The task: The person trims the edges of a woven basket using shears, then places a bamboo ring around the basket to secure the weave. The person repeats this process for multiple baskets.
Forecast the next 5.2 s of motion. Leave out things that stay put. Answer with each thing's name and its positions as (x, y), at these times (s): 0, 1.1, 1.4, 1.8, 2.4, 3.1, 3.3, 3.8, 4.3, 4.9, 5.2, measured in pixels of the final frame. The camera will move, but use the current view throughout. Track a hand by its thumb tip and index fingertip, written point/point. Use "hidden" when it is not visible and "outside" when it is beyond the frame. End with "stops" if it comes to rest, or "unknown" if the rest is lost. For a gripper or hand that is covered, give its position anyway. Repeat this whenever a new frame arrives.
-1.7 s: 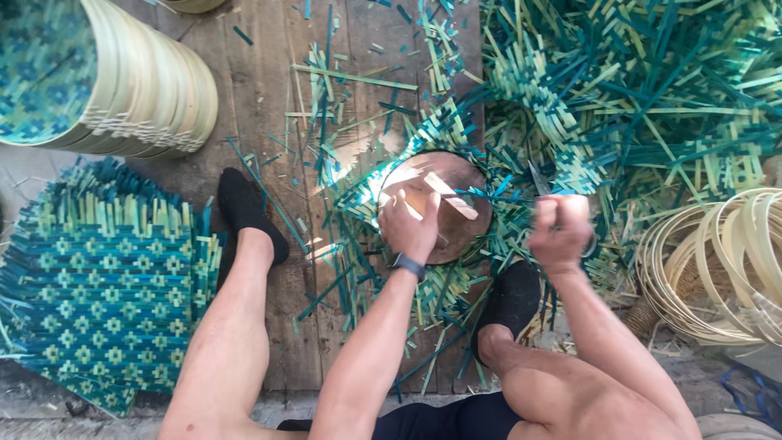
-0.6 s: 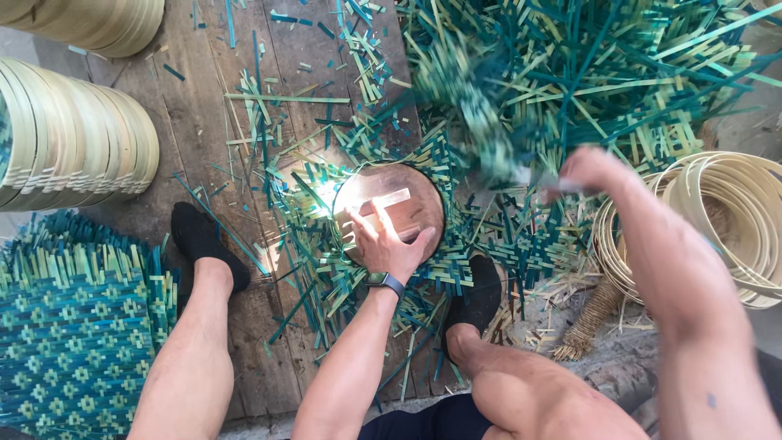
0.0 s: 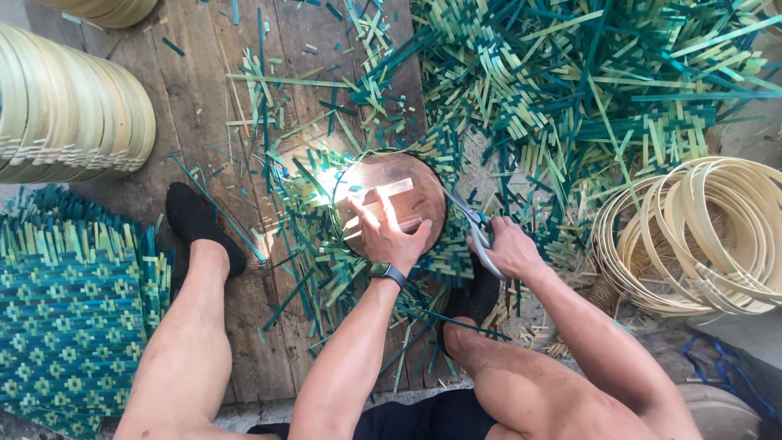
metal shears: (475, 227) (464, 181) (475, 187) (465, 175) (464, 181) (460, 184) (460, 178) (456, 183) (439, 176) (436, 170) (435, 169)
left hand: (429, 224)/(377, 187) (416, 243)/(392, 190) (409, 253)/(400, 198) (402, 245)/(393, 191) (411, 226)/(391, 181) (407, 242)/(407, 191) (406, 229)/(370, 191) (398, 242)/(383, 188) (380, 245)/(389, 199) (410, 245)/(370, 189) (413, 245)/(382, 185)
right hand: (471, 244)/(495, 232) (477, 197)/(500, 178) (489, 189)/(500, 174) (482, 181)/(486, 166) (478, 191)/(491, 167) (475, 187)/(487, 178) (470, 190)/(490, 173) (460, 185)/(472, 163) (458, 185)/(465, 162) (474, 174)/(468, 160) (460, 183)/(468, 162)

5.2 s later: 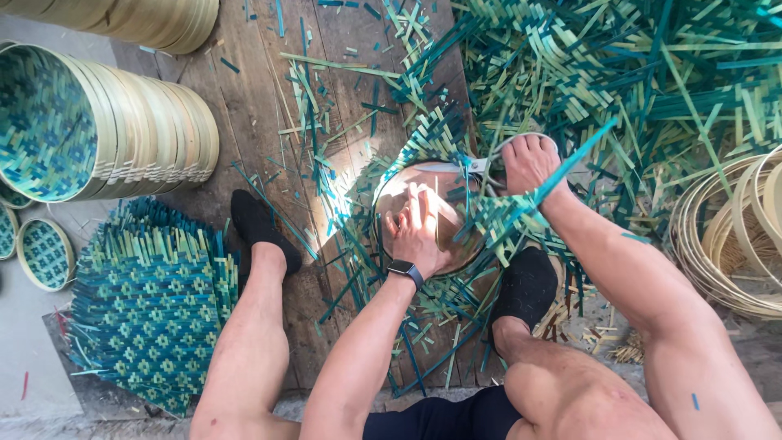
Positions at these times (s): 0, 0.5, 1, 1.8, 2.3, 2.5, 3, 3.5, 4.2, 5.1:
metal shears: (479, 167) (481, 172) (472, 172) (476, 168) (583, 119) (588, 154) (613, 176) stops
round teal woven basket: (429, 220) (428, 222) (423, 217) (422, 222) (426, 226) (426, 226) (448, 217) (437, 218) (436, 210) (401, 231)
teal woven offcut strip: (511, 213) (511, 213) (511, 213) (422, 213) (469, 70) (628, 37) hidden hidden hidden hidden
left hand: (458, 247)/(423, 188) (434, 263)/(436, 194) (449, 237)/(393, 199) (433, 254)/(426, 219) (465, 79)/(486, 79) (476, 27)/(474, 12) (455, 180)/(454, 168) (413, 169)/(392, 172) (418, 262)/(414, 261) (406, 244)/(388, 224)
right hand: (509, 179)/(518, 156) (509, 184)/(517, 157) (514, 180)/(514, 158) (498, 183)/(512, 156) (579, 149)/(612, 138) (580, 202)/(631, 172) (485, 222)/(492, 212) (488, 238)/(499, 231) (494, 235)/(500, 229) (428, 263)/(443, 189)

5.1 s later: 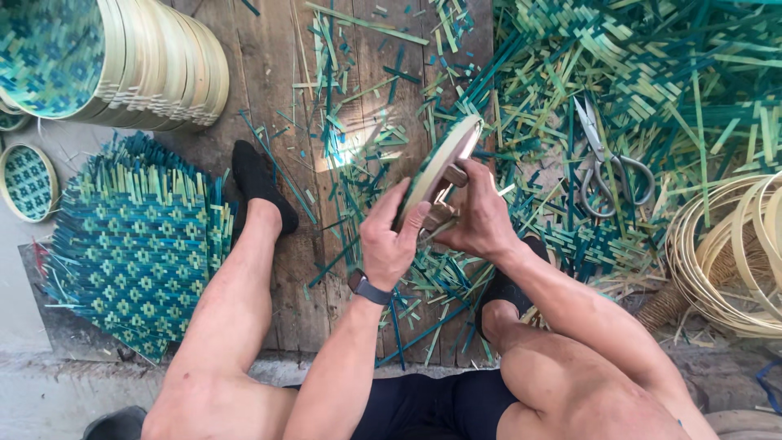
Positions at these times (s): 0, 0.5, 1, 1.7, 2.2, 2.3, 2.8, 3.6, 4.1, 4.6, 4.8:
round wooden mold with handles: (447, 181) (555, 191) (566, 188) (455, 188) (459, 196) (459, 196) (459, 196) hidden hidden hidden hidden
round teal woven basket: (435, 175) (387, 179) (350, 24) hidden hidden hidden hidden hidden outside stops
square teal woven mat: (141, 251) (141, 251) (141, 251) (141, 251) (152, 275) (149, 270) (249, 237) (452, 183) (458, 176) (468, 189) (468, 189)
left hand: (419, 202)/(400, 181) (337, 206)/(348, 199) (387, 144)/(382, 134) (308, 197)/(303, 176) (237, 289)/(219, 283) (220, 288)/(211, 286) (296, 296)/(290, 267) (377, 192)/(370, 188) (379, 186)/(374, 178) (366, 168)/(340, 155) (386, 165)/(362, 141)
right hand: (432, 230)/(462, 154) (567, 230)/(577, 171) (577, 218)/(589, 175) (522, 208)/(524, 206) (646, 199)/(652, 195) (617, 206)/(621, 204) (582, 190)/(551, 190) (520, 186)/(518, 175) (698, 197)/(727, 186) outside outside

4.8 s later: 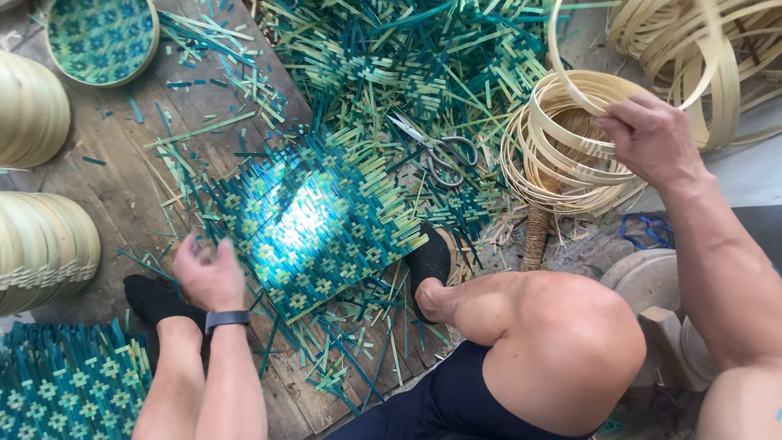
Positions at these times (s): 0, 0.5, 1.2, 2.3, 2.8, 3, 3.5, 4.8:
bamboo ring: (635, 43) (359, 253) (262, 220) (243, 203) (235, 223) (246, 213) (319, 269) (308, 216)
left hand: (229, 238)/(200, 231) (281, 218)/(288, 198) (166, 258)/(207, 250) (161, 266)/(183, 267) (175, 277)/(193, 278) (184, 271)/(201, 276) (235, 256)/(242, 277) (262, 249)/(258, 250)
right hand: (596, 120)/(606, 119) (309, 192)/(298, 168) (284, 146)/(288, 157) (334, 169)/(318, 149) (316, 196)/(302, 171) (322, 183)/(310, 165) (317, 188)/(349, 195) (351, 188)/(352, 179)

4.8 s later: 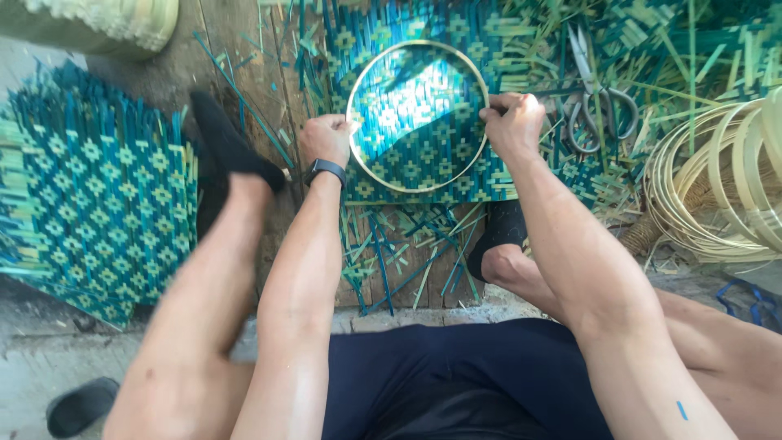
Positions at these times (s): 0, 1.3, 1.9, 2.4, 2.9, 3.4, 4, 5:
square teal woven mat: (425, 110) (425, 110) (421, 117) (423, 121) (420, 118) (421, 110) (416, 126) (416, 126)
bamboo ring: (418, 116) (412, 128) (421, 133) (418, 136) (421, 134) (422, 129) (423, 132) (414, 139)
left hand: (350, 124)/(345, 122) (358, 114)/(346, 97) (398, 65)/(397, 58) (399, 68)/(392, 60) (398, 63)/(392, 62) (400, 57)/(396, 52) (405, 55)/(403, 49) (403, 60)/(398, 58)
right hand: (484, 112)/(491, 100) (426, 176)/(422, 110) (401, 201)/(380, 147) (404, 212)/(382, 155) (402, 207)/(381, 154) (395, 182)/(380, 150) (385, 174)/(385, 144) (436, 63)/(444, 63)

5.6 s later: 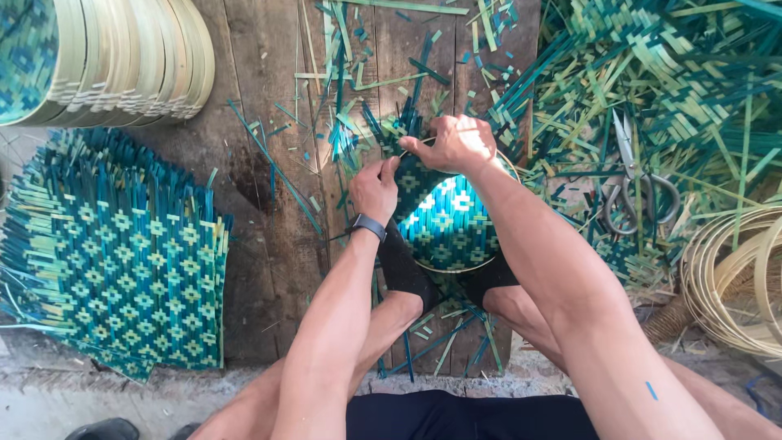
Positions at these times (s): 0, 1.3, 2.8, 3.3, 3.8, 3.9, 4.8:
metal shears: (634, 180) (634, 180) (634, 180) (634, 180) (614, 183) (615, 182) (535, 205)
round wooden mold with handles: hidden hidden (470, 226) (480, 210) (454, 212) (451, 211) (447, 212)
square teal woven mat: (452, 205) (452, 205) (474, 211) (477, 200) (458, 210) (451, 210) (447, 210)
bamboo ring: (455, 204) (450, 202) (466, 211) (475, 199) (449, 203) (445, 203) (441, 202)
left hand: (395, 160)/(391, 164) (354, 212)/(348, 208) (342, 200)/(341, 196) (406, 200)/(387, 189) (483, 227)/(424, 183) (477, 226)/(428, 176) (480, 231)/(428, 174)
right hand: (401, 145)/(434, 135) (673, 260)/(701, 239) (445, 252)/(480, 175) (442, 232)/(498, 169) (598, 223)/(645, 207) (595, 229)/(645, 212) (548, 234)/(575, 207)

